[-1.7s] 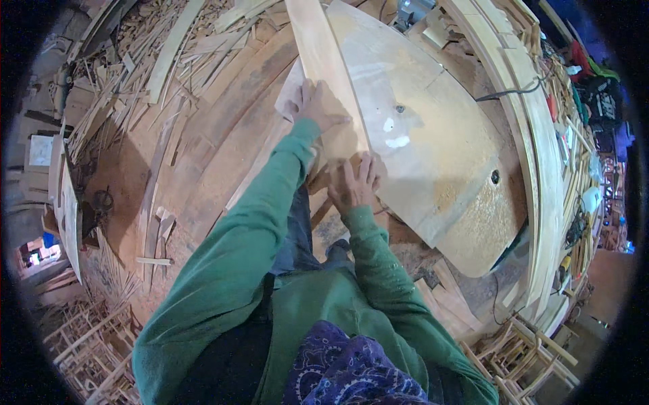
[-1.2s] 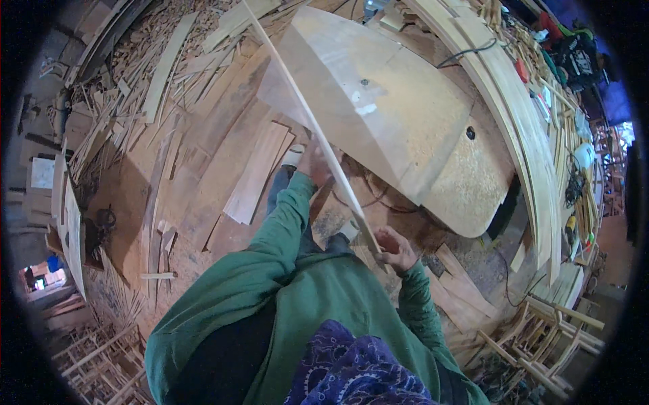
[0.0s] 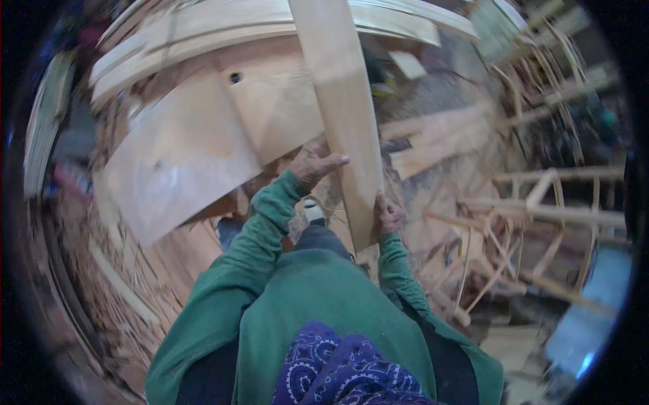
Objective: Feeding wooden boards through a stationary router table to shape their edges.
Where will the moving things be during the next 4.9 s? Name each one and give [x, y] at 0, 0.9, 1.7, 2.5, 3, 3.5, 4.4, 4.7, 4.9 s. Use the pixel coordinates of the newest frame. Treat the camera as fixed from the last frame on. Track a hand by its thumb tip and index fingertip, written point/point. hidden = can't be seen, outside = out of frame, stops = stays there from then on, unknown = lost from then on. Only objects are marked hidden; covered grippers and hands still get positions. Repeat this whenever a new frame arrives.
pale wooden board: [343, 101] [421, 190] [445, 148] stops
left hand: [347, 161]/[353, 138] [358, 210]/[359, 200] outside [268, 391]/[382, 393] [302, 239]/[362, 202] [321, 244]/[372, 204] [355, 240]/[389, 189] [412, 292]/[470, 233] [451, 344]/[534, 282]
right hand: [379, 195]/[375, 208] [406, 220]/[401, 230] [366, 208]/[366, 214] [357, 243]/[355, 244] [353, 265]/[353, 268] [360, 260]/[359, 264] [357, 270]/[356, 271] [366, 249]/[364, 252] [367, 239]/[363, 241]

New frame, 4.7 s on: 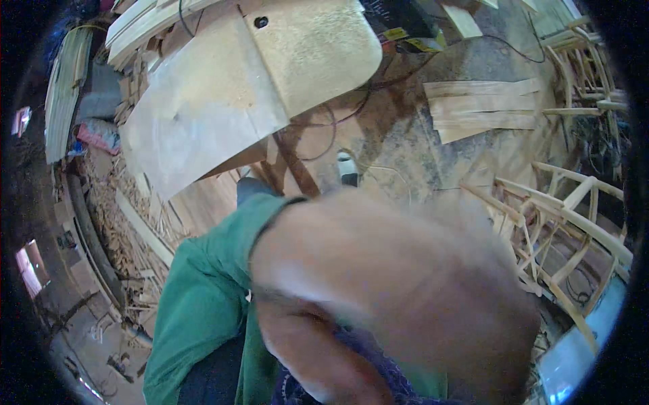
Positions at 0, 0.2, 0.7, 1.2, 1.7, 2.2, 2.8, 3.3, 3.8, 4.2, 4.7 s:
right hand: [396, 216]/[393, 218] [398, 206]/[393, 207] [393, 220]/[391, 220] [392, 210]/[388, 212] [387, 209]/[385, 212] [385, 210]/[383, 213] [399, 210]/[398, 211] [479, 188]/[476, 184] [407, 211]/[400, 182] unknown

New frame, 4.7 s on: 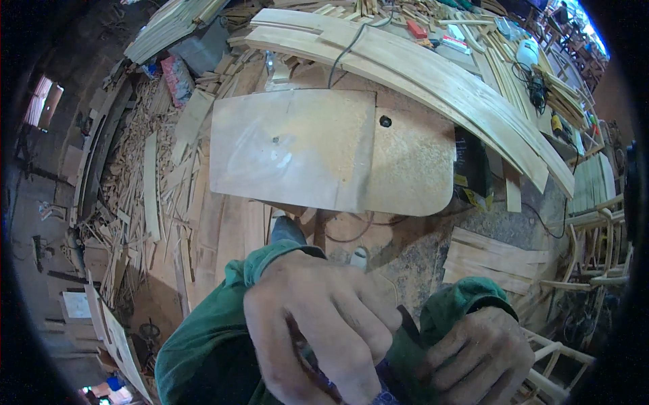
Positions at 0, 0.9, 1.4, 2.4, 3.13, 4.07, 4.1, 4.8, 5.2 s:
pale wooden board: [441, 77] [441, 77] [436, 78] [408, 199] [384, 201] [352, 241] [352, 240] [343, 236] [344, 235]
left hand: outside/[323, 400] [360, 239]/[360, 222] [237, 270]/[237, 271] [406, 218]/[410, 214] [365, 193]/[391, 197] [301, 202]/[280, 176] [302, 202]/[281, 175] [301, 194]/[283, 166] [300, 193]/[283, 165]
right hand: outside [453, 97]/[466, 84] [459, 112]/[470, 87] [412, 269]/[412, 269] [397, 326]/[421, 284] [411, 302]/[413, 274] [411, 301]/[412, 273] [402, 307]/[404, 276] [402, 303]/[406, 277]

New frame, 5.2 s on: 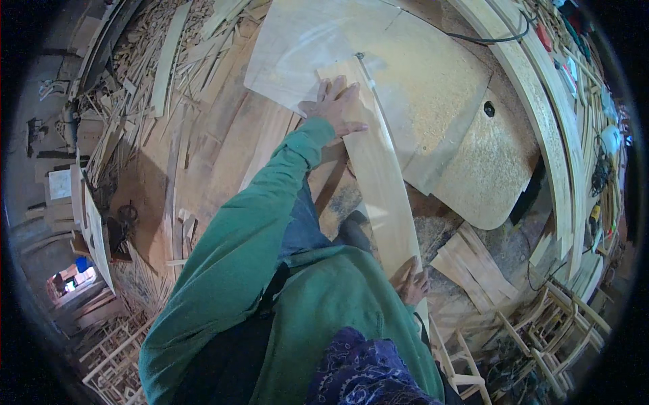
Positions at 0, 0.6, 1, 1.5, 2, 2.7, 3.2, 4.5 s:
pale wooden board: [385, 194] [386, 192] [386, 181] [380, 154] [368, 124] [349, 84] [354, 92] [332, 57]
left hand: [365, 131]/[354, 87] [366, 129]/[354, 83] [369, 115]/[349, 69] [356, 84]/[334, 43] [342, 59]/[322, 24] [350, 75]/[324, 38] unknown
right hand: [401, 282]/[419, 262] [404, 279]/[417, 258] [398, 271]/[423, 244] [386, 244]/[418, 212] [368, 181]/[389, 155] [345, 122]/[367, 93] [367, 170]/[382, 142] [333, 96]/[341, 68]

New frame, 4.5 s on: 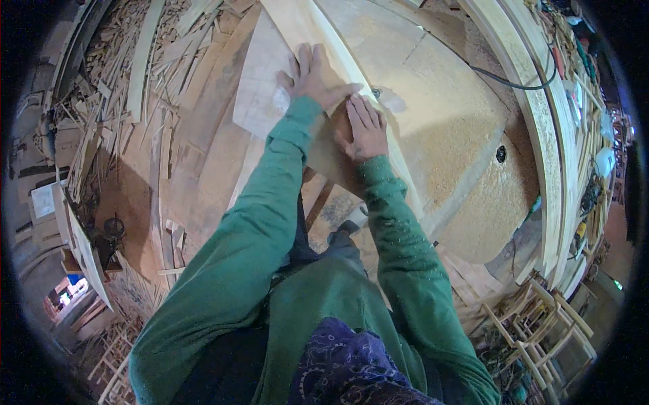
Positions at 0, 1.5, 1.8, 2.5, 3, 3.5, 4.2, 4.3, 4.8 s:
pale wooden board: [340, 86] [305, 35] [299, 27] [269, 63] [516, 160] [406, 247] [388, 266] [398, 255] [402, 244]
left hand: [356, 87]/[313, 45] [287, 18]/[282, 16] [280, 6]/[278, 8] [237, 18]/[235, 24] [452, 152]/[430, 116] [423, 266]/[421, 248] [378, 226]/[374, 200] [380, 215]/[373, 183] [389, 196]/[369, 138]
right hand: [339, 134]/[350, 101] [312, 87]/[321, 60] [304, 76]/[312, 49] [274, 161]/[276, 127] [474, 255]/[521, 238] [422, 305]/[446, 286] [413, 310]/[421, 300] [410, 308]/[424, 295] [406, 299]/[428, 282]

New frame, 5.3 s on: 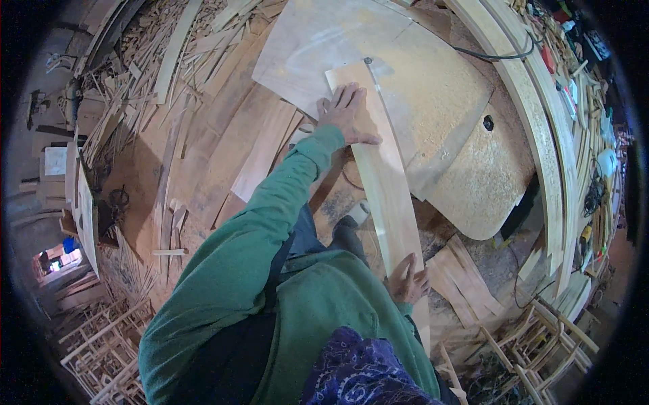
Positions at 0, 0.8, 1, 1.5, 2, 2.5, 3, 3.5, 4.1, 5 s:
pale wooden board: [388, 197] [386, 197] [386, 195] [384, 164] [377, 135] [365, 112] [350, 74] [339, 49] [339, 53] [346, 67]
left hand: [377, 145]/[360, 90] [373, 144]/[363, 90] [374, 142]/[363, 89] [364, 108]/[351, 61] [352, 75]/[337, 35] [338, 54]/[329, 19] [324, 28]/[311, 0] [328, 131]/[331, 124] [356, 122]/[354, 94] [365, 113]/[348, 68]
right hand: [393, 275]/[415, 257] [402, 275]/[408, 259] [404, 273]/[411, 256] [389, 249]/[413, 225] [375, 202]/[396, 176] [365, 169]/[381, 141] [349, 122]/[365, 94] [332, 77]/[346, 54] [317, 39]/[325, 24] [365, 161]/[377, 138]

